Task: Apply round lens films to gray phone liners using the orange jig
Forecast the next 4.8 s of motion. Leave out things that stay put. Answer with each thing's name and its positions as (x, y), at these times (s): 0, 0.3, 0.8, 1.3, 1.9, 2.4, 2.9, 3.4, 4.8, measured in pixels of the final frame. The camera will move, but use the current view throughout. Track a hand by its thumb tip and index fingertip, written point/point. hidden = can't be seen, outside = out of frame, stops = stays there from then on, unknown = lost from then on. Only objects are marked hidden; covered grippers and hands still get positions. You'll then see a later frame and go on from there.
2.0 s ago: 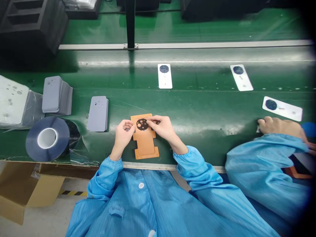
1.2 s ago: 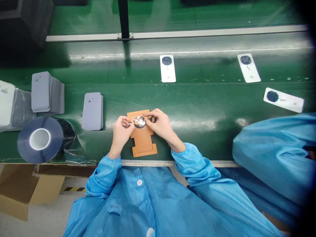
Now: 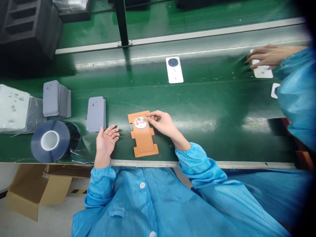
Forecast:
gray and white phone liner: (95, 114) (106, 120) (143, 130) (142, 136) (142, 134) (142, 132) (143, 133) (139, 136) (137, 75)
left hand: (104, 125)/(115, 127) (115, 132)/(122, 132) (144, 159)/(147, 162) (143, 156)/(147, 145) (144, 156)/(146, 146) (144, 156)/(146, 149) (143, 156)/(147, 145) (137, 154)/(131, 139) (74, 158)/(73, 159)
right hand: (148, 119)/(147, 117) (146, 117)/(145, 115) (144, 121)/(140, 110) (145, 124)/(138, 120) (140, 130)/(137, 120) (132, 141)/(133, 125) (139, 129)/(141, 122) (142, 141)/(139, 130) (141, 86)/(142, 85)

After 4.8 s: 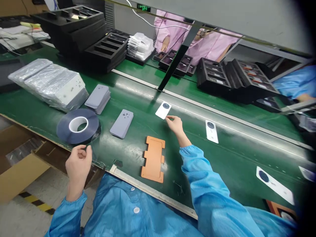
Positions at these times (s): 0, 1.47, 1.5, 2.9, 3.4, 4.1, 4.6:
round black lens film: hidden (98, 140) (99, 139) (157, 146) stops
gray and white phone liner: (163, 110) (198, 124) stops
left hand: (92, 148)/(88, 148) (93, 141)/(93, 142) (95, 141)/(94, 143) (154, 145)/(150, 144) (153, 146)/(150, 144) (153, 146)/(150, 143) (145, 140)/(142, 142)
right hand: (167, 119)/(166, 118) (119, 146)/(112, 143) (118, 146)/(113, 143) (163, 146)/(159, 143) (162, 146)/(163, 142) (159, 141)/(163, 143) (161, 140)/(164, 143)

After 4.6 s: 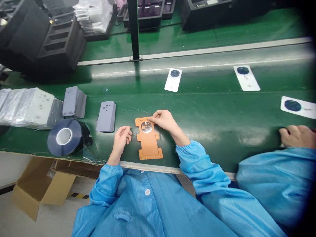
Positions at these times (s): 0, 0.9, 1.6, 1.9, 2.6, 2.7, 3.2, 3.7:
gray and white phone liner: (105, 116) (110, 125) (147, 136) (148, 138) (145, 138) (145, 137) (146, 139) (128, 143)
left hand: (129, 127)/(129, 129) (117, 136)/(124, 136) (150, 163)/(149, 154) (150, 159)/(150, 147) (150, 159)/(151, 148) (150, 159)/(151, 148) (150, 159)/(151, 149) (132, 144)/(130, 136)
right hand: (149, 119)/(153, 121) (150, 119)/(151, 121) (150, 130)/(147, 119) (152, 131)/(149, 122) (144, 138)/(140, 130) (143, 136)/(139, 129) (152, 135)/(154, 129) (140, 150)/(136, 145)

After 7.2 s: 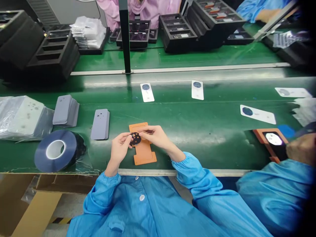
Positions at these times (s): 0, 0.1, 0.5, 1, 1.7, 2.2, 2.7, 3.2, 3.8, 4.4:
round black lens film: (135, 138) (137, 138) (140, 132) (140, 133) (140, 133) (140, 133) (140, 133) (140, 133) (140, 133) hidden
gray and white phone liner: (100, 124) (100, 124) (100, 124) (100, 124) (100, 124) (100, 124) (100, 124) (100, 124) (109, 126) (142, 139)
left hand: (133, 135)/(132, 135) (136, 135)/(133, 134) (133, 133)/(130, 132) (135, 133)/(132, 132) (135, 134)/(132, 132) (135, 135)/(133, 133) (134, 134)/(132, 133) (130, 133)/(128, 133) (116, 137)/(123, 135) (148, 169)/(150, 160)
right hand: (139, 134)/(137, 132) (140, 134)/(138, 132) (143, 130)/(141, 129) (144, 130)/(142, 129) (144, 130)/(142, 130) (144, 130)/(146, 130) (144, 132)/(146, 130) (147, 132)/(147, 130) (146, 127)/(146, 127) (146, 134)/(141, 123)

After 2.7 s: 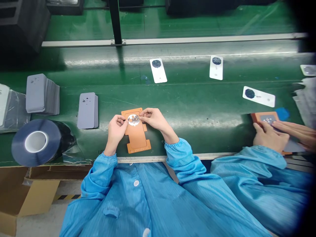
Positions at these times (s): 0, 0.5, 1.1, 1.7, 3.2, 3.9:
gray and white phone liner: (86, 110) (86, 110) (95, 114) (135, 127) (134, 130) (117, 136)
left hand: (127, 121)/(125, 120) (122, 120)/(119, 121) (104, 127)/(113, 123) (141, 157)/(143, 148) (138, 151)/(140, 138) (116, 137)/(114, 130)
right hand: (137, 118)/(140, 117) (142, 119)/(141, 117) (139, 113)/(140, 113) (140, 121)/(133, 109) (141, 127)/(136, 120) (129, 142)/(125, 138)

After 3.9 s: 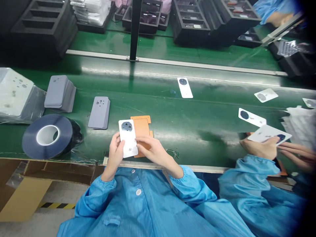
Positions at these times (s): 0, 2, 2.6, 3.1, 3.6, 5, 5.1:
gray and white phone liner: (128, 138) (166, 86) stops

